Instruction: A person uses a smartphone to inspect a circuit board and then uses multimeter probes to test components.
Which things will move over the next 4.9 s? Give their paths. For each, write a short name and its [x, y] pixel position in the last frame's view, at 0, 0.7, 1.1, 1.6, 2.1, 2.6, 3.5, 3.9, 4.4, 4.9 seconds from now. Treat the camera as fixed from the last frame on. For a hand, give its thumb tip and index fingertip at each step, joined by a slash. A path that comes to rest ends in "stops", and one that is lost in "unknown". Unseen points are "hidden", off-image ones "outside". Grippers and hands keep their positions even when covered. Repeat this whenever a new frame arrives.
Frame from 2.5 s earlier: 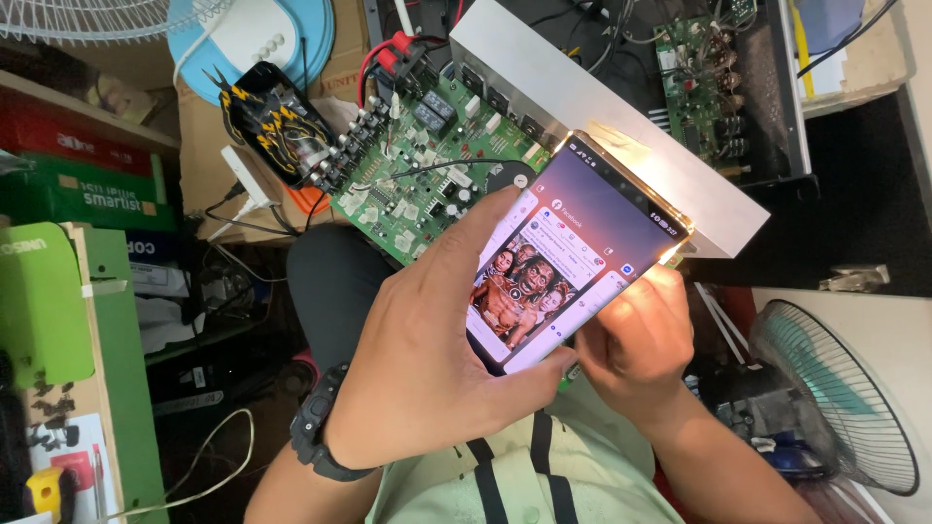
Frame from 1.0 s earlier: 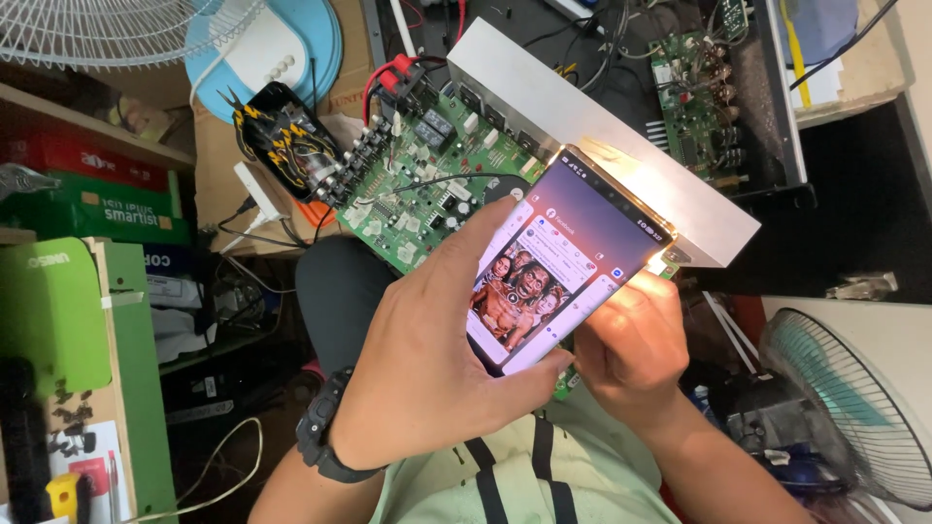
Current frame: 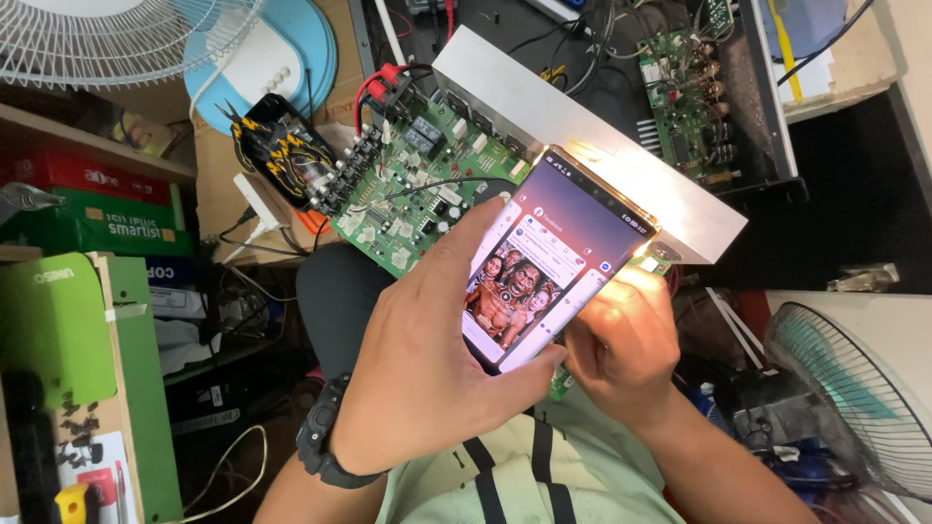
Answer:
smartphone: [552, 258] [549, 260] [547, 262] [548, 264] [544, 271] [539, 275] [518, 263] [534, 267] [522, 264] [518, 261]
metal tweezers: hidden hidden hidden hidden hidden hidden hidden [649, 339] [649, 330] [611, 315]
left hand: [543, 351]/[503, 201] [539, 349]/[505, 203] [538, 354]/[502, 204] [540, 357]/[499, 209] [534, 362]/[500, 213] [532, 372]/[488, 218] [525, 357]/[476, 212] [547, 353]/[490, 204] [538, 353]/[484, 207] [528, 352]/[471, 209]
right hand: [573, 297]/[571, 303] [574, 299]/[574, 307] [572, 299]/[574, 309] [576, 300]/[579, 312] [576, 294]/[578, 311] [591, 292]/[583, 312] [564, 304]/[572, 306] [623, 337]/[631, 323] [606, 338]/[636, 312] [609, 332]/[612, 310]

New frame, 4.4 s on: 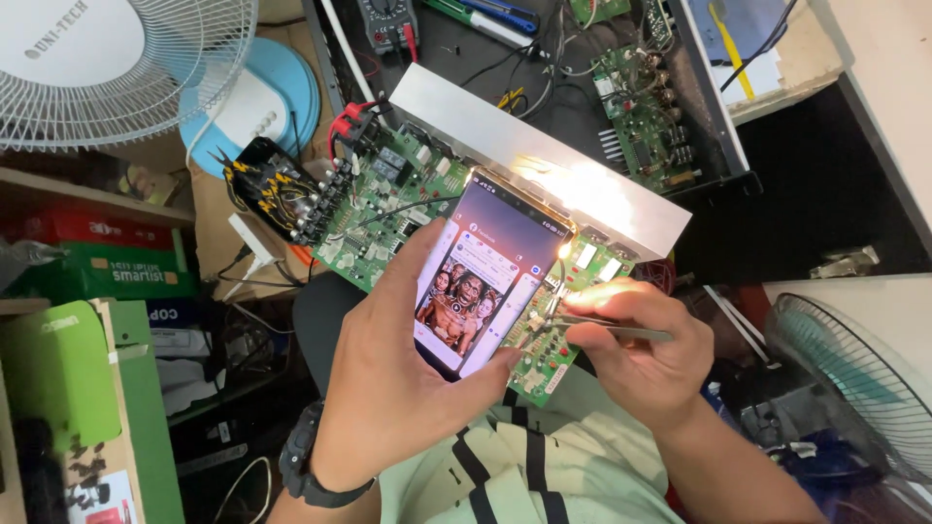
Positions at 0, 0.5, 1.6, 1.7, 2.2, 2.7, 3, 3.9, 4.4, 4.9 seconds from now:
smartphone: [482, 274] [478, 272] [504, 274] [504, 274] [510, 267] [526, 267] [514, 267] [509, 272] stops
metal tweezers: [615, 327] [577, 316] hidden hidden hidden hidden hidden hidden hidden hidden
left hand: [506, 357]/[441, 224] [496, 357]/[430, 226] [516, 362]/[452, 223] [517, 361]/[453, 220] [513, 354]/[464, 214] [528, 355]/[469, 221] [513, 361]/[456, 222] [511, 366]/[452, 226] stops
right hand: [575, 339]/[601, 311] [576, 332]/[578, 311] [539, 310]/[542, 313] [536, 309]/[540, 310] [541, 306]/[535, 310] [550, 306]/[544, 320] [554, 302]/[552, 321] [560, 295]/[561, 313] [561, 295]/[569, 320] [564, 295]/[574, 325]

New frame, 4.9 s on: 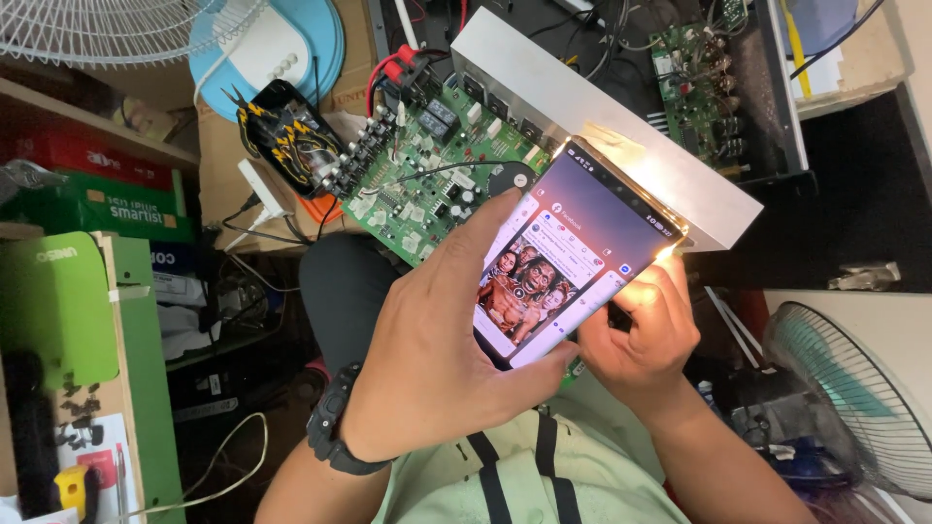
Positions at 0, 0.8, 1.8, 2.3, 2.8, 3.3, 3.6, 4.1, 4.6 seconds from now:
smartphone: [571, 252] [571, 253] [576, 253] [575, 255] [577, 254] [574, 257] [565, 255] [545, 252] [537, 238]
left hand: [556, 347]/[519, 195] [560, 349]/[518, 197] [560, 350]/[524, 199] [559, 352]/[522, 198] [561, 350]/[524, 198] [558, 352]/[523, 198] [551, 348]/[518, 196] [556, 336]/[510, 187] [552, 322]/[508, 187]
right hand: [605, 279]/[613, 311] [600, 282]/[620, 313] [601, 288]/[622, 319] [607, 285]/[622, 310] [587, 289]/[620, 316] [599, 281]/[616, 311] [603, 279]/[605, 302] [585, 281]/[585, 288] [584, 282]/[584, 287]

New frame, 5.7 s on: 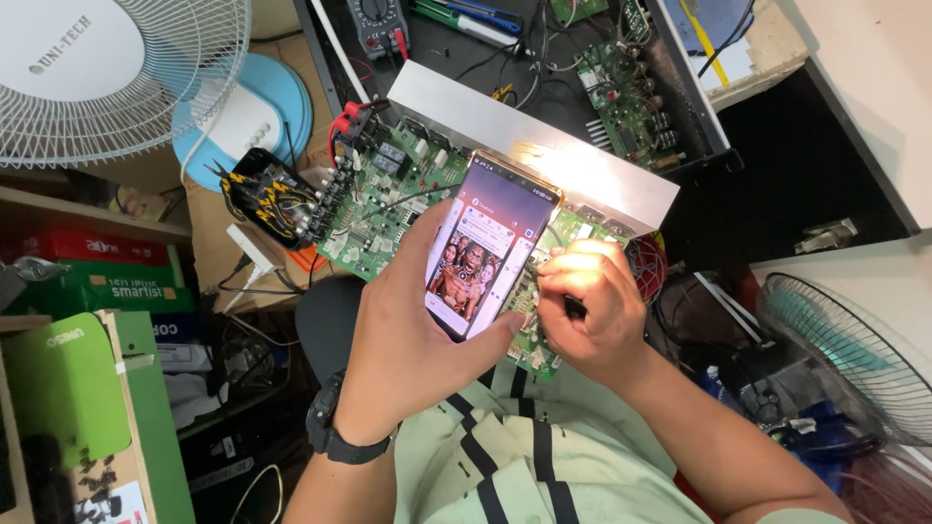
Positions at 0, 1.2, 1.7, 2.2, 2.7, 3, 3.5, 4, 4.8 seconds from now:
smartphone: [486, 247] [494, 261] [488, 257] [466, 241] [421, 227] [392, 229] [416, 208] [414, 215] [423, 235]
left hand: [514, 319]/[457, 204] [521, 333]/[452, 213] [517, 330]/[450, 212] [501, 310]/[443, 203] [469, 287]/[405, 180] [410, 271]/[402, 172] [394, 241]/[397, 158] [355, 288]/[363, 180] [464, 311]/[413, 184]
right hand: [548, 279]/[548, 283] [551, 277]/[552, 283] [550, 274]/[549, 281] [545, 276]/[549, 283] [547, 275]/[551, 277] [575, 279]/[604, 270] [511, 306]/[504, 260] [456, 291]/[474, 220] [608, 304]/[558, 255]

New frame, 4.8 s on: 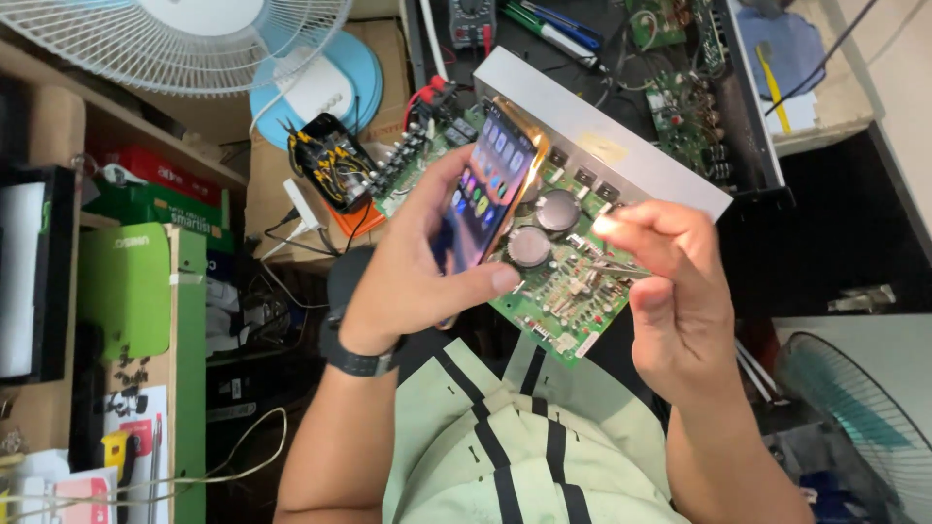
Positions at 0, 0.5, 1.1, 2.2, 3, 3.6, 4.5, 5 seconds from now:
smartphone: [488, 196] [522, 233] [499, 213] [536, 219] stops
metal tweezers: [615, 266] [666, 252] [654, 259] hidden hidden hidden hidden hidden
left hand: [513, 271]/[486, 152] [525, 298]/[510, 183] [522, 281]/[497, 177] [541, 281]/[520, 169] [535, 277]/[516, 169] [534, 277]/[514, 169] [539, 274]/[525, 173] [539, 276]/[523, 171]
right hand: [651, 285]/[607, 240] [650, 251]/[652, 243] [631, 258]/[630, 242] [599, 266]/[594, 278] [604, 269]/[592, 279] [602, 269]/[592, 277] [604, 267]/[600, 277] [611, 275]/[603, 282]

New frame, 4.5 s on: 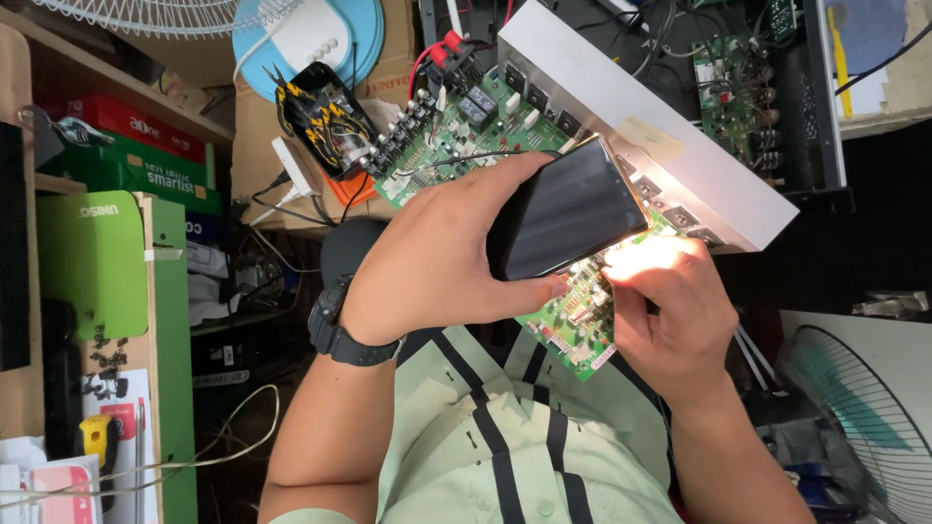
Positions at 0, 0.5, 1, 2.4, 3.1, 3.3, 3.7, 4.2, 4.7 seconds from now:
left hand: [561, 285]/[552, 163] [560, 287]/[549, 160] [558, 285]/[551, 161] [567, 303]/[546, 170] stops

